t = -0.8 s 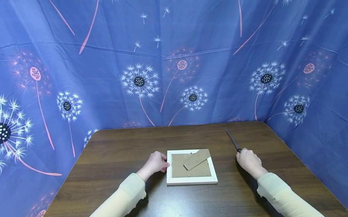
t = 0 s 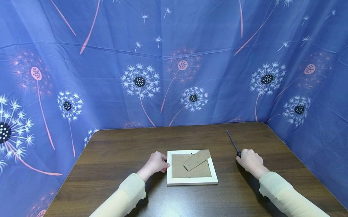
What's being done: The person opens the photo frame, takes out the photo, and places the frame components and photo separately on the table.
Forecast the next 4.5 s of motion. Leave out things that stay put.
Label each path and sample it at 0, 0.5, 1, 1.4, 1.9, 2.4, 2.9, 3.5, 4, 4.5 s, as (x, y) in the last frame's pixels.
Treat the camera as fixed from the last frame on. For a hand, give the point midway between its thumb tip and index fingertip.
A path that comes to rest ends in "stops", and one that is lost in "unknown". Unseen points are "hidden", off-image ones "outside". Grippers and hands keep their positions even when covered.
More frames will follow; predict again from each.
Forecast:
left hand: (173, 165) (173, 165) (173, 164) (173, 156) (177, 155) (177, 158) (177, 158) (176, 156) (178, 156) (179, 156)
right hand: (249, 160) (249, 160) (248, 160) (242, 151) (208, 167) (199, 181) (199, 183) (200, 183) stops

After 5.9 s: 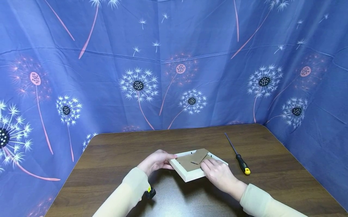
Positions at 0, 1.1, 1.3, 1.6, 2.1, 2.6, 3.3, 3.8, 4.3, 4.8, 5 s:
white picture frame: (197, 165) (193, 151) (192, 151) (188, 151) (190, 152) (190, 153) (188, 155) (187, 157) (186, 159) (185, 161) (185, 162)
brown backing board with stand: (196, 161) (194, 148) (193, 147) (189, 147) hidden hidden hidden hidden hidden hidden hidden
photo print of a potted plant: hidden hidden hidden hidden (191, 153) (190, 153) (188, 156) (186, 157) (185, 159) (185, 161) (184, 162)
left hand: (181, 160) (180, 148) (183, 149) (185, 150) (182, 147) (181, 145) (179, 147) (179, 151) (178, 154) (178, 157) (178, 158)
right hand: (211, 169) (213, 158) (211, 157) (209, 157) (208, 153) (206, 150) (201, 153) (200, 153) (199, 153) (199, 157) (198, 158)

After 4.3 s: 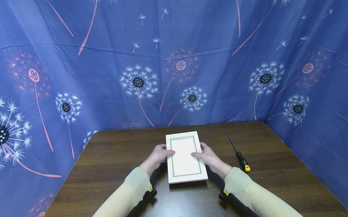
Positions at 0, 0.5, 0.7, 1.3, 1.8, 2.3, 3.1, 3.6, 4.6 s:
left hand: (178, 152) (178, 155) (178, 156) (177, 158) (178, 159) (178, 160) (178, 160) (178, 159) (175, 157)
right hand: (199, 151) (199, 154) (198, 156) (198, 158) (199, 158) (200, 156) (202, 157) (201, 162) (199, 156)

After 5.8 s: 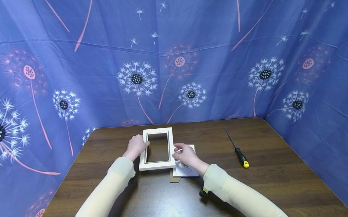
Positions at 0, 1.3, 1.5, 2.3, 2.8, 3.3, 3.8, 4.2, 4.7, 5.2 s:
white picture frame: (158, 148) (145, 148) stops
left hand: (150, 145) (139, 142) (138, 143) (137, 144) (142, 140) (162, 145) (174, 153) (178, 157) stops
right hand: (178, 152) (163, 154) (163, 155) (164, 155) (173, 154) (189, 155) (202, 157) (204, 159) (201, 159) (200, 158)

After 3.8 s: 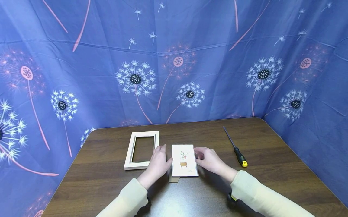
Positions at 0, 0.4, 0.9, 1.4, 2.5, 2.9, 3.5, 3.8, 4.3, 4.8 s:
photo print of a potted plant: (184, 160) (184, 160) (182, 157) (183, 156) (182, 156) (183, 156) (185, 154) (185, 154) (190, 154) (201, 152)
left hand: (173, 153) (177, 156) (178, 157) (178, 155) (178, 154) (178, 153) stops
right hand: (200, 156) (203, 159) (200, 158) (199, 158) (201, 156) (201, 155) (201, 154) (202, 154) (206, 154) (217, 152)

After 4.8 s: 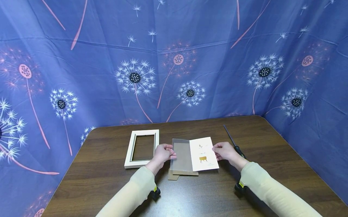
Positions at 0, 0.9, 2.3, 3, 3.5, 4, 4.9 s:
brown backing board with stand: (184, 160) (184, 160) (185, 173) (182, 165) (182, 162) stops
photo print of a potted plant: (203, 154) (204, 149) (188, 153) (184, 146) (183, 143) (184, 143) (197, 138)
clear cover sheet: (183, 155) (184, 157) (186, 171) (184, 163) (183, 161) stops
left hand: (178, 151) (177, 152) (177, 156) (174, 150) (173, 148) (175, 142) (189, 138)
right hand: (218, 152) (218, 150) (203, 153) (199, 146) (197, 144) (199, 142) (211, 135)

